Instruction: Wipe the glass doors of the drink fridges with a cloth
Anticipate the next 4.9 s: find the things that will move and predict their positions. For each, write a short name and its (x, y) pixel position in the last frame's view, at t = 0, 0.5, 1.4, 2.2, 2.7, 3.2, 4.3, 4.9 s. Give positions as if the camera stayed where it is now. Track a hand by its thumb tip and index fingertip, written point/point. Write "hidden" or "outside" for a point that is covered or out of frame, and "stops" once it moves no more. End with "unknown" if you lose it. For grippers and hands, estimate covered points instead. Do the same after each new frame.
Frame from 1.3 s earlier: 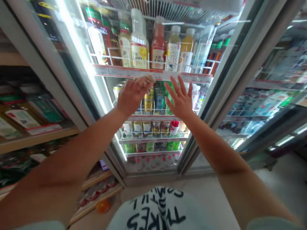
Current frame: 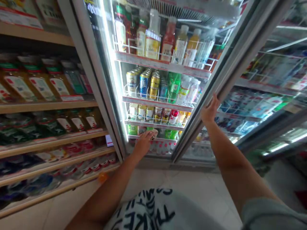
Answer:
crumpled beige cloth: (153, 134) (147, 107) (184, 92) (172, 88) (155, 88) (176, 57) outside outside
left hand: (147, 140)/(155, 132) (148, 114)/(148, 103) (155, 103)/(159, 95) (158, 106)/(158, 96) (157, 105)/(156, 96) (157, 69)/(155, 54) stops
right hand: (206, 108)/(213, 94) (201, 108)/(204, 97) (181, 97)/(185, 88) (171, 97)/(170, 88) (163, 94)/(157, 84) (177, 68)/(172, 53) (156, 25)/(148, 8) (151, 17)/(139, 0)

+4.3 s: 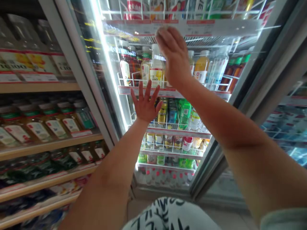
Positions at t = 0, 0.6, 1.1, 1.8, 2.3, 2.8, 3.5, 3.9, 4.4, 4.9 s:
crumpled beige cloth: (163, 33) (152, 27) (134, 74) (147, 60) (154, 47) (141, 37) (152, 44) (161, 48) (186, 33) (162, 73)
left hand: (163, 102)/(159, 87) (164, 102)/(158, 86) (163, 102)/(157, 89) (163, 102)/(158, 87) (152, 68)/(143, 49) (150, 71)/(146, 51) stops
right hand: (159, 60)/(149, 46) (152, 54)/(138, 42) (140, 78)/(133, 78) (154, 68)/(142, 65) (156, 65)/(145, 55) (144, 50)/(135, 40) (159, 55)/(147, 45) (167, 64)/(155, 58) (184, 57)/(172, 43) (172, 76)/(159, 71)

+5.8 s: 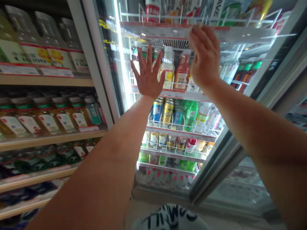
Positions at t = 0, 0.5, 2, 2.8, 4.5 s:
crumpled beige cloth: (195, 32) (171, 72) (171, 73) (185, 26) (124, 11)
right hand: (190, 56)/(181, 41) (184, 75)/(170, 66) (183, 77)/(169, 70) (183, 44)/(174, 34) (124, 34)/(117, 34)

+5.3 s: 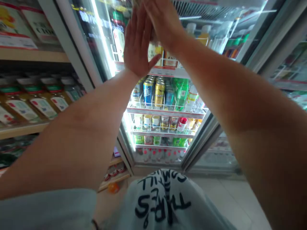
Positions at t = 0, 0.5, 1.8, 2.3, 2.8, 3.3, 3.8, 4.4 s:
crumpled beige cloth: (153, 32) (146, 25) hidden hidden hidden hidden hidden hidden
left hand: (164, 58)/(151, 20) (153, 56)/(156, 27) unknown
right hand: outside (178, 47)/(179, 19) (182, 44)/(188, 24) (183, 44)/(188, 22) (183, 45)/(187, 22) (177, 49)/(188, 22) (182, 47)/(186, 23) (183, 47)/(186, 23)

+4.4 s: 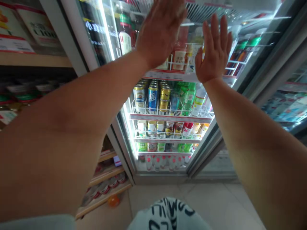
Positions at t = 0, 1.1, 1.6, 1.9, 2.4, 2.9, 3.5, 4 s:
crumpled beige cloth: hidden hidden hidden hidden (198, 39) (194, 28) (178, 42) (193, 34)
left hand: (173, 33)/(185, 16) (191, 24)/(201, 11) (206, 55)/(215, 20) (220, 47)/(227, 14) (170, 53)/(179, 24) (170, 54)/(180, 25) (168, 55)/(181, 24) (171, 57)/(170, 18)
right hand: (199, 49)/(203, 25) (194, 51)/(204, 25) (194, 51)/(208, 21) (198, 48)/(205, 22) (203, 50)/(203, 27) (190, 31)/(192, 9) (181, 40)/(179, 19) (193, 32)/(191, 14)

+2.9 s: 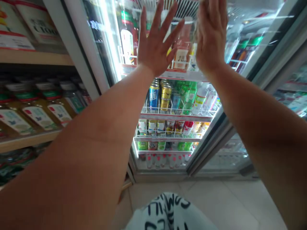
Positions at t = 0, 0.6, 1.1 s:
crumpled beige cloth: (198, 26) (181, 39) (196, 31)
left hand: (173, 52)/(184, 22) (171, 53)/(184, 21) (174, 55)/(173, 15)
right hand: (194, 28)/(196, 5) (184, 38)/(183, 16) (197, 30)/(195, 10)

